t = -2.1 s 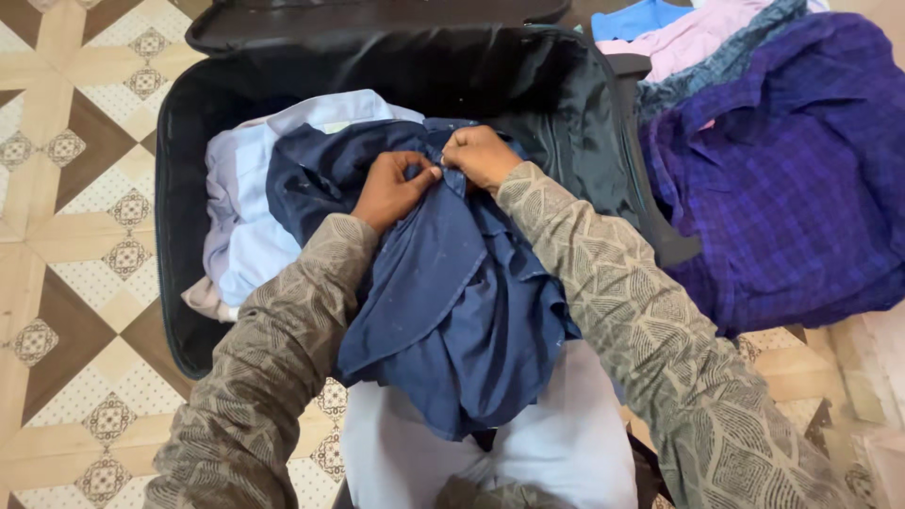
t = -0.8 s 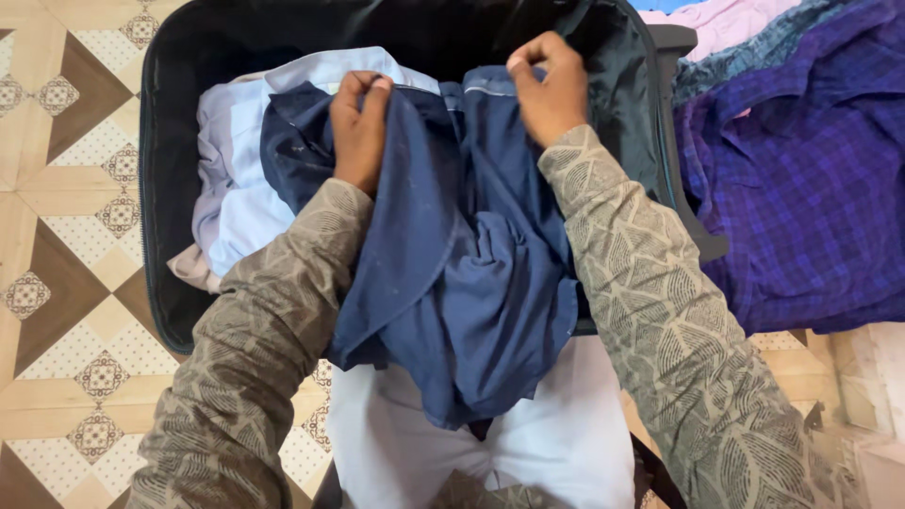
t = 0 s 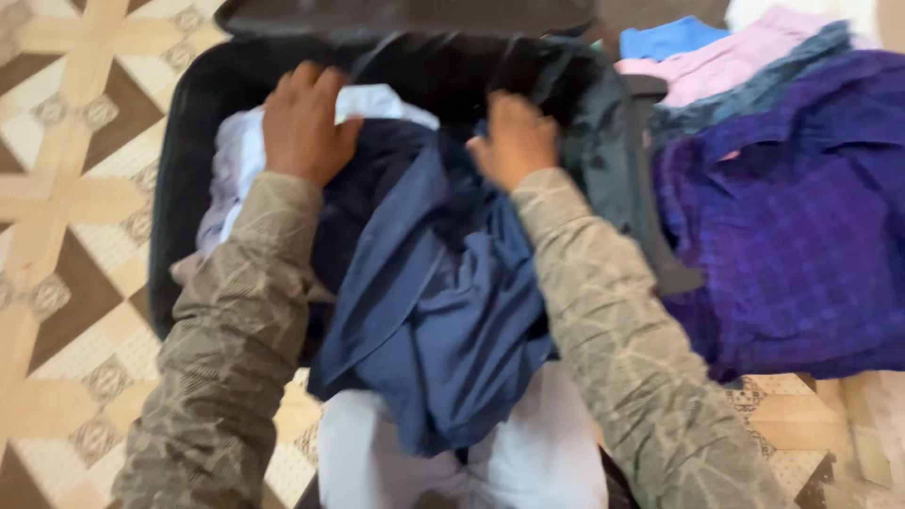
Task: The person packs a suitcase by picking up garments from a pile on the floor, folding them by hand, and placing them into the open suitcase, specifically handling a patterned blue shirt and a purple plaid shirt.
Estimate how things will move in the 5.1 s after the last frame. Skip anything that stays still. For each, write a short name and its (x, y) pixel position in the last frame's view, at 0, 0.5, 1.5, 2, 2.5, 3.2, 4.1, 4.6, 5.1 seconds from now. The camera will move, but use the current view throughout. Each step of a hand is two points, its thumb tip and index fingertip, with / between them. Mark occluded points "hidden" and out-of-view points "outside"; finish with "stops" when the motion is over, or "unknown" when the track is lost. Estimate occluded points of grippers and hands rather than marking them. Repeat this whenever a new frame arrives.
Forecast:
navy patterned shirt: (424, 276) (424, 280) outside (668, 497) (752, 385) outside (820, 361) outside (833, 217)
left hand: (359, 125)/(345, 100) (370, 129)/(360, 118) outside (768, 483)/(783, 400) (591, 401)/(594, 294) outside (729, 254)/(741, 239) outside (739, 97)/(734, 73)
right hand: (478, 147)/(502, 109) (448, 159)/(461, 140) outside outside/(785, 415) outside outside outside unknown

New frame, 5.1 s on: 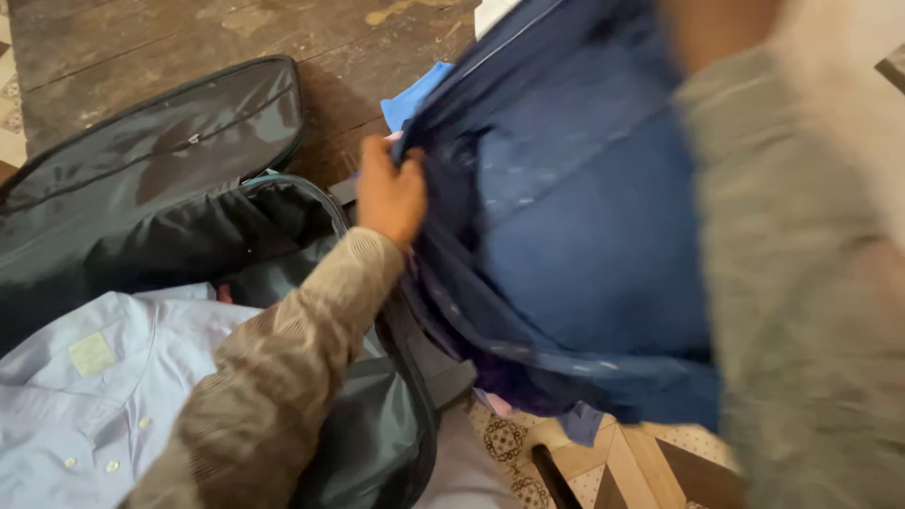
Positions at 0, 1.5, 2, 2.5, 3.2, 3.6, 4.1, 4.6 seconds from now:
navy patterned shirt: (566, 212) (608, 241) (592, 224) (606, 235) (583, 236) (580, 254) stops
left hand: (424, 161)/(413, 142) (419, 158)/(419, 154) (472, 110)/(462, 107) (492, 126)/(472, 90) (513, 167)/(528, 137) (578, 131)/(572, 127) (541, 101)/(535, 107) (520, 116)/(528, 110)
right hand: (601, 37)/outside (662, 337)/(656, 336) (688, 367)/(679, 359) (769, 338)/(768, 348) (672, 121)/(678, 112) (619, 219)/(624, 204) (734, 330)/(762, 332) (679, 422)/(694, 404)

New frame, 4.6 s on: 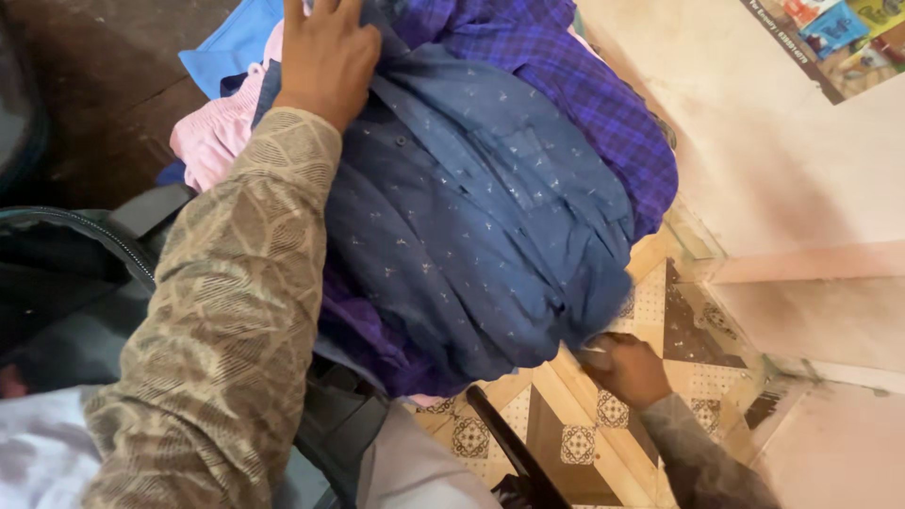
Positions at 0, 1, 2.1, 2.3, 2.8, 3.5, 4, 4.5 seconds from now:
navy patterned shirt: (474, 205) (464, 210) (468, 208) (475, 204) (492, 193) (470, 190) (475, 190) (490, 192)
left hand: (356, 63)/(364, 53) (336, 48)/(324, 25) (319, 22)/(304, 28) (316, 28)/(298, 42) (318, 31)/(300, 20) (306, 13)/(312, 32) (291, 39)/(298, 47) (399, 67)/(432, 14)
right hand: (598, 345)/(608, 324) (613, 291)/(603, 291) (617, 237)/(640, 224) (707, 224)/(706, 220) (750, 45)/(751, 38) (560, 247)/(587, 219) (680, 267)/(676, 253) (584, 314)/(633, 234)

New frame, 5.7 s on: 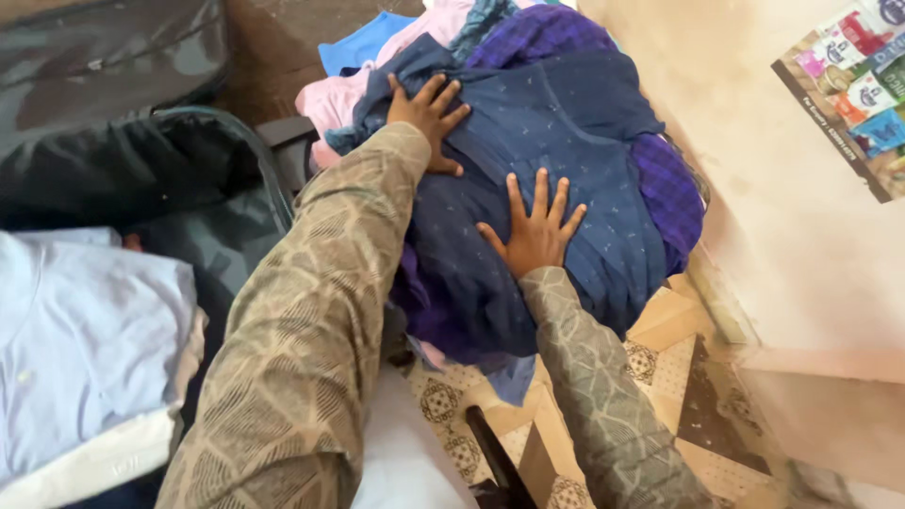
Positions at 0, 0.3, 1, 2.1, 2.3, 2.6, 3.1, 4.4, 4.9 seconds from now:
navy patterned shirt: (537, 184) (520, 177) (491, 193) stops
light blue collared shirt: (78, 346) (78, 346) (78, 346) (78, 346) (77, 315) (63, 314) (49, 304) (69, 297) (60, 297)
left hand: (457, 174)/(466, 105) (437, 165)/(435, 88) (289, 340)/(280, 272) (47, 362)/(23, 339) (38, 360)/(32, 334) (20, 326)/(12, 306) (17, 275)/(24, 263) (40, 315)/(45, 310) (28, 316)/(29, 320)
right hand: (478, 226)/(512, 176) (480, 222)/(510, 175) (474, 205)/(479, 170) (66, 366)/(71, 340) (60, 373)/(70, 344) (27, 389)/(85, 364) (50, 332)/(86, 312) (46, 316)/(50, 314) (44, 327)/(80, 315)

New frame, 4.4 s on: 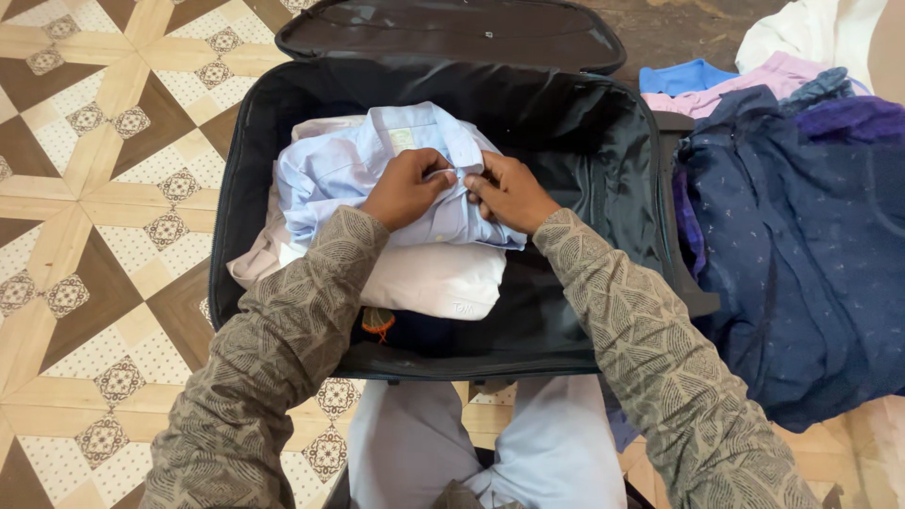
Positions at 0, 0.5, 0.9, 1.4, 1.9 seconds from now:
left hand: (455, 179)/(448, 177) (453, 176)/(442, 180) (452, 176)/(452, 186) (451, 188)/(451, 185) (461, 208)/(456, 190)
right hand: (465, 182)/(461, 182) (459, 189)/(479, 193) (459, 193)/(465, 189) (460, 191)/(468, 188) (462, 194)/(473, 197)

